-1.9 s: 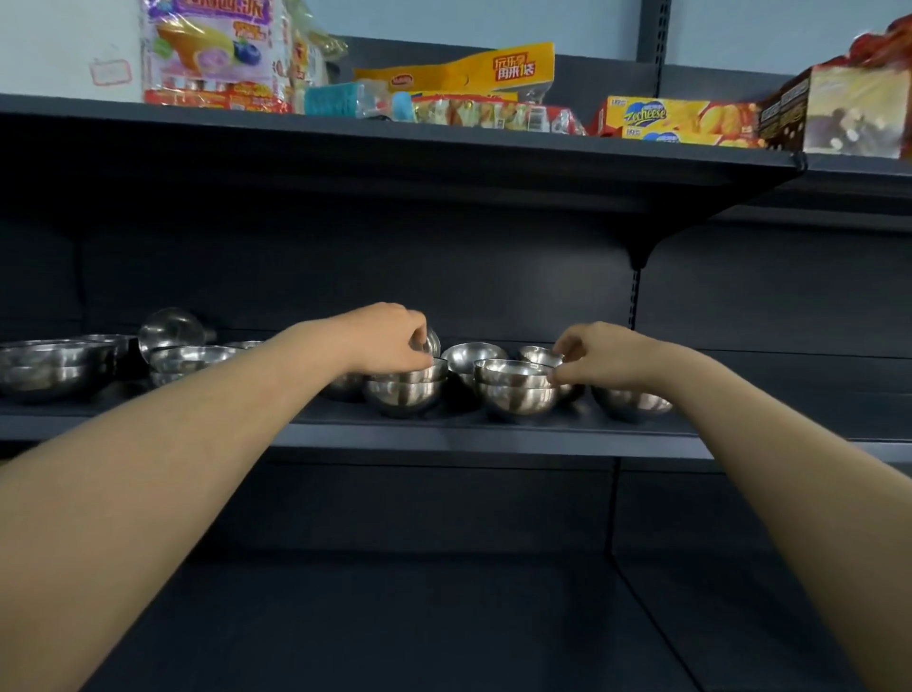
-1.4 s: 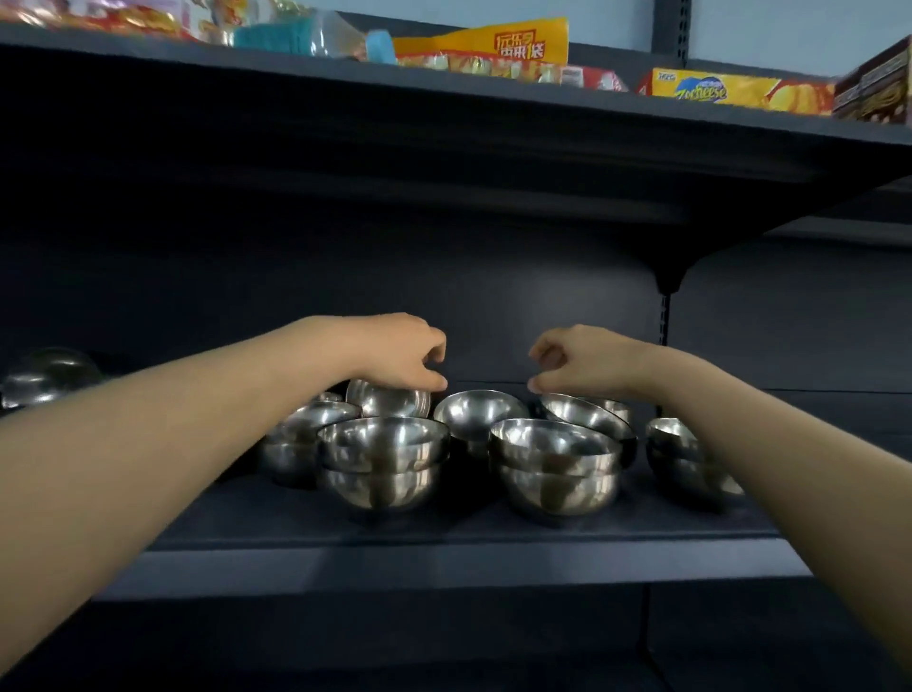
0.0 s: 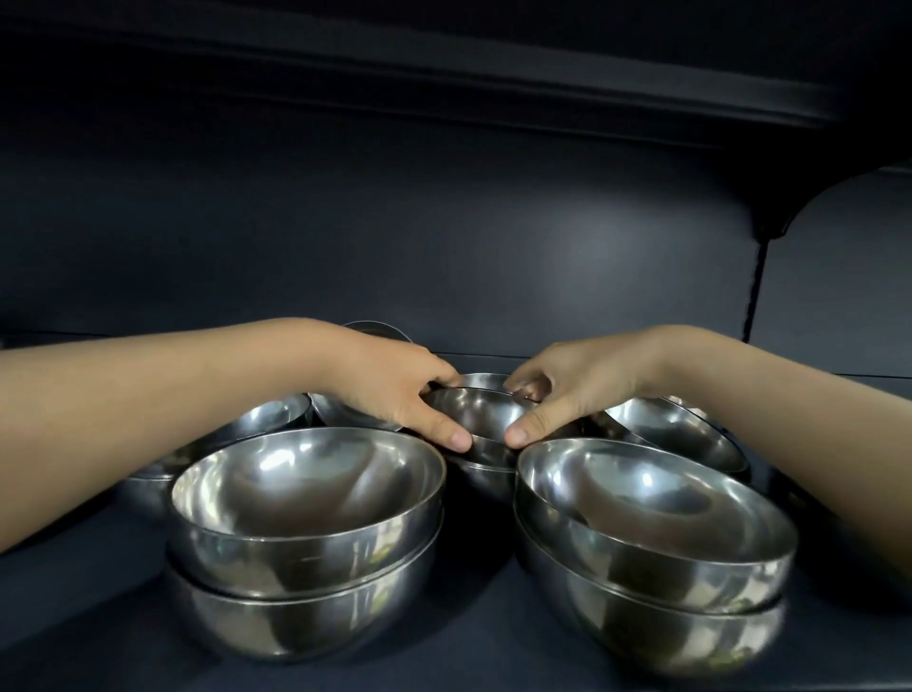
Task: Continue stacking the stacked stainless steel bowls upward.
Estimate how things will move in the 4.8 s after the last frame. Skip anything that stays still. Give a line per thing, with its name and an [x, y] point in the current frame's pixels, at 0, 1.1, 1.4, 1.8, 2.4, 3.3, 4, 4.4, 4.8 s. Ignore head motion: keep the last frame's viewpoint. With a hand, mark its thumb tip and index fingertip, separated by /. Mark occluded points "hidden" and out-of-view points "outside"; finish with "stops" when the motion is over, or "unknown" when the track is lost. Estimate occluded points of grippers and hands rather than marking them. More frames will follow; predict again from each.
round stainless steel bowl: [482, 424] [501, 423] stops
round stainless steel bowl: [677, 435] [677, 435] [677, 435] [677, 435] [677, 435] [677, 435] [668, 430] [658, 432] [649, 432]
left hand: [475, 459]/[464, 416] [502, 408]/[442, 383] [477, 351]/[470, 318] [514, 342]/[496, 314] outside/[893, 529] [658, 392]/[617, 356] [693, 459]/[602, 429] [682, 459]/[618, 432] [687, 461]/[619, 428]
right hand: [491, 447]/[536, 402] [494, 395]/[506, 363] [527, 362]/[537, 324] [663, 406]/[654, 342] outside [710, 423]/[673, 370] [702, 461]/[628, 378] [727, 462]/[660, 390] [732, 457]/[656, 398]

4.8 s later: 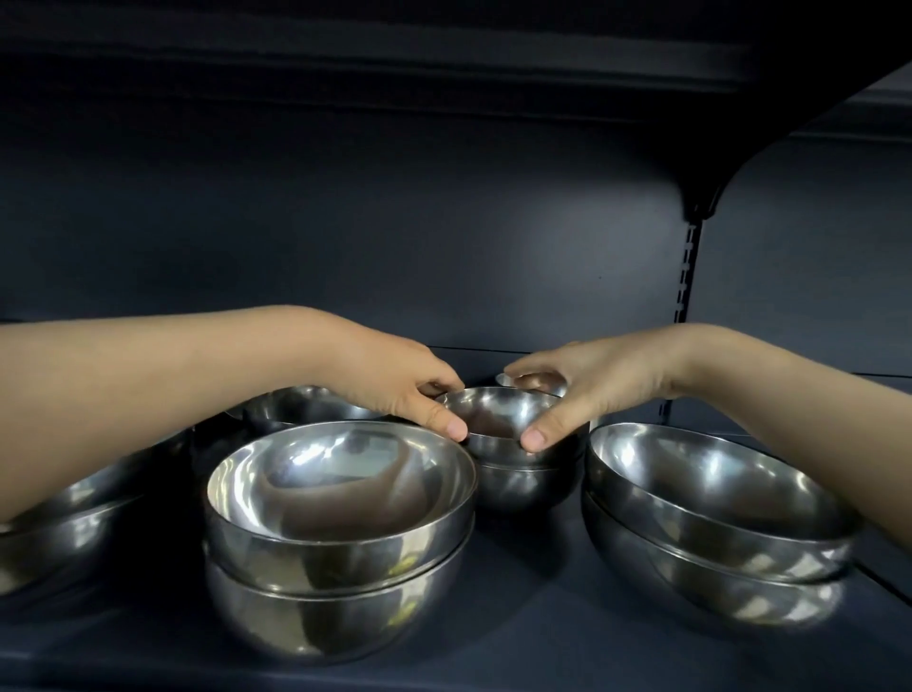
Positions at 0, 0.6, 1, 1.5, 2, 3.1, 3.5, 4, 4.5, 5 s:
small straight-sided steel bowl: [257, 368] [257, 368] [257, 368] [257, 368] [257, 368] [245, 362] [254, 364] [265, 372] [251, 374] [230, 376]
left hand: [482, 451]/[470, 418] [494, 340]/[481, 309] [422, 320]/[407, 302] [48, 306]/[105, 279] outside [235, 331]/[254, 311] [230, 347]/[262, 313] [242, 346]/[273, 337] [235, 369]/[266, 356] [221, 378]/[251, 375]
right hand: [523, 448]/[523, 388] [567, 350]/[562, 326] [500, 329]/[499, 288] [235, 349]/[282, 287] [6, 391]/[100, 333] [278, 343]/[304, 322] [300, 355]/[308, 328] [311, 359]/[332, 365] [283, 389]/[312, 373] [261, 389]/[300, 382]

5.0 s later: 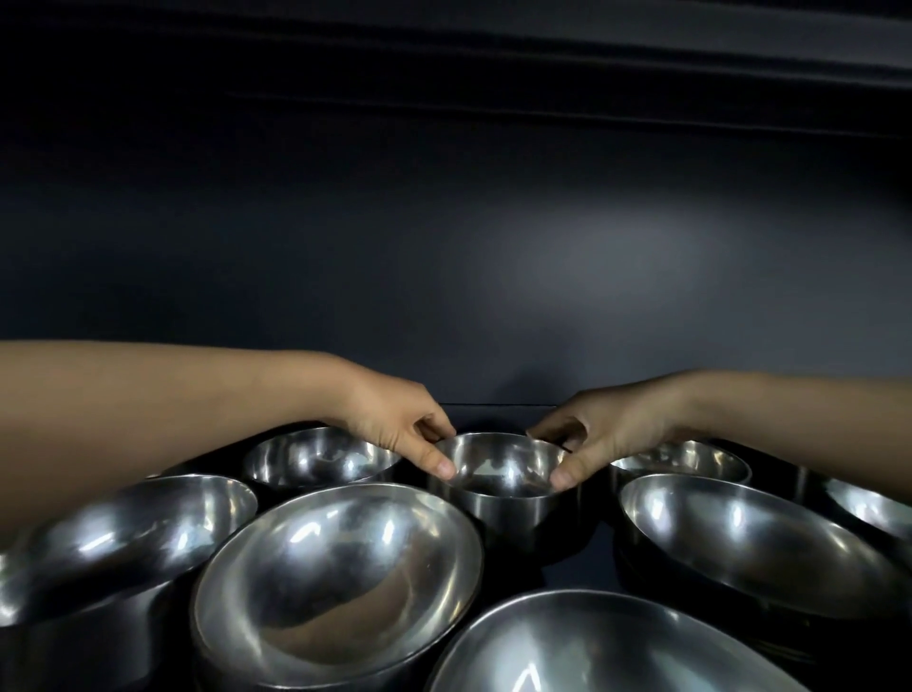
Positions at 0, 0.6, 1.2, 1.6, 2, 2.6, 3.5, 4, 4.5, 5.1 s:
small straight-sided steel bowl: [503, 484] [326, 456] stops
left hand: [452, 478]/[457, 462] [431, 381]/[419, 356] unknown
right hand: [540, 498]/[527, 469] [607, 402]/[589, 381] unknown

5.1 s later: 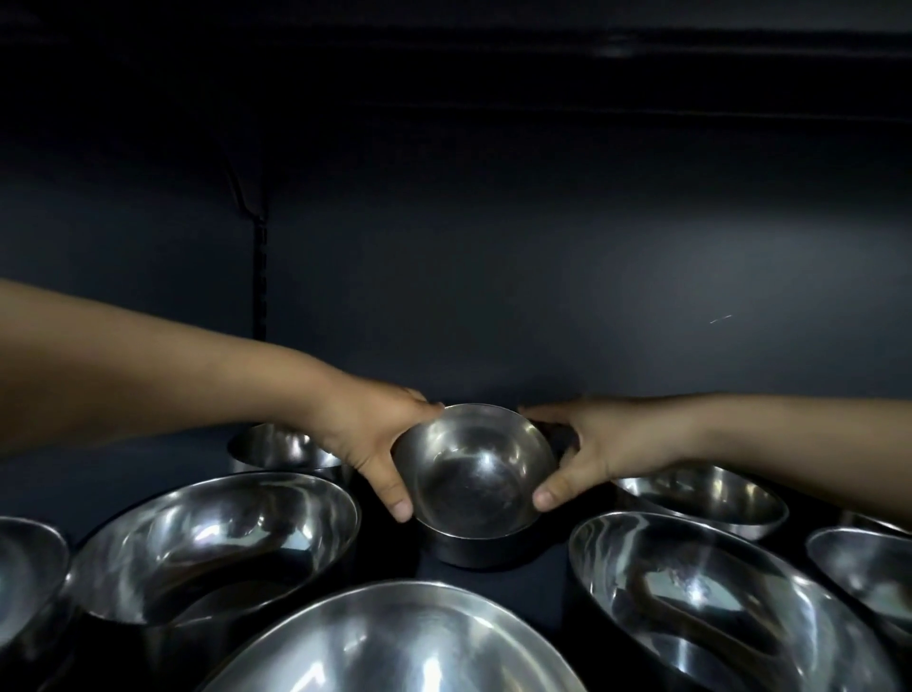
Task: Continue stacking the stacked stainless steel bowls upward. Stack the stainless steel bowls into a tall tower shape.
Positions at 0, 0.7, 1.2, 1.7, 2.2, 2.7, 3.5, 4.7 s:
pair of nested steel bowls: [396, 646] [396, 646] [396, 646] [396, 646] [396, 646] [396, 646] [396, 646] outside
left hand: [408, 514]/[459, 430] [411, 491]/[441, 456] [441, 443]/[457, 400] [486, 336]/[479, 319] unknown
right hand: [534, 505]/[494, 440] [519, 524]/[515, 478] [528, 444]/[524, 422] [608, 354]/[601, 340] unknown

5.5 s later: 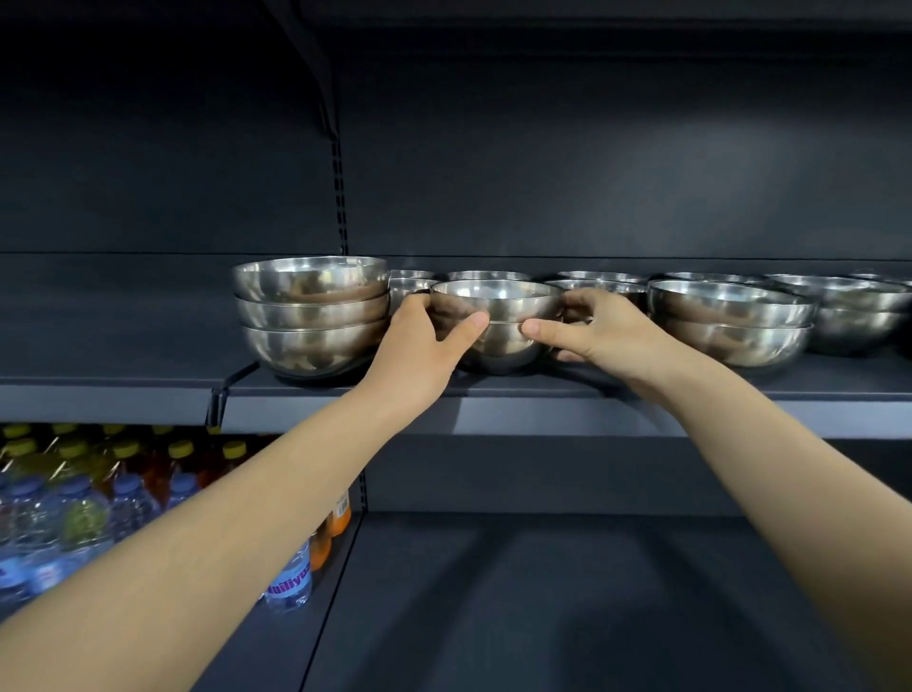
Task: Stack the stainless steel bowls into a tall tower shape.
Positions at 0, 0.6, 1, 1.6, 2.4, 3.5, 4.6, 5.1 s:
pair of nested steel bowls: [494, 324] [524, 281] [430, 171] [315, 217] [320, 242] [326, 237] stops
left hand: [485, 311]/[467, 307] [513, 252]/[471, 245] [392, 114]/[368, 128] [255, 191]/[236, 180] [284, 267]/[252, 222] [267, 237]/[279, 226] [249, 216]/[264, 222] [247, 211]/[265, 225]
right hand: [515, 325]/[529, 317] [554, 270]/[573, 255] [436, 122]/[482, 139] [296, 204]/[334, 203] [303, 234]/[343, 233] [317, 226]/[349, 229] [323, 191]/[358, 219] [328, 190]/[359, 220]

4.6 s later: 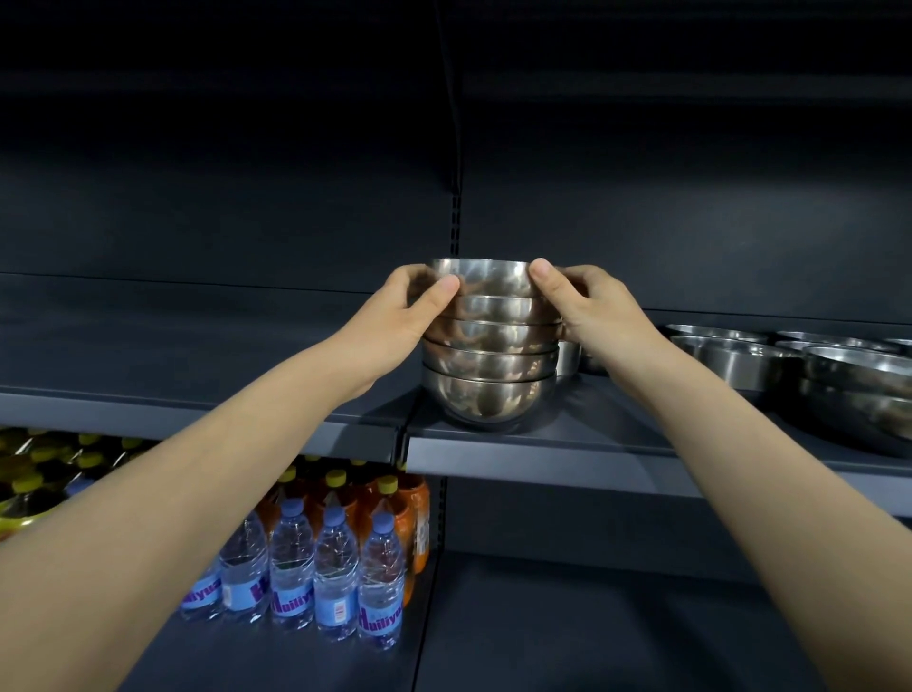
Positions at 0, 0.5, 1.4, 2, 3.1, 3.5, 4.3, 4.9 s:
pair of nested steel bowls: [861, 394] [861, 394] [861, 394] [861, 394] [861, 394] [903, 399] outside outside
left hand: [455, 276]/[451, 278] [458, 273]/[450, 281] [506, 256]/[481, 225] outside [835, 410]/[777, 340] outside/[809, 344] outside outside
right hand: [527, 258]/[534, 278] [534, 257]/[535, 280] [738, 348]/[738, 300] outside outside outside outside outside

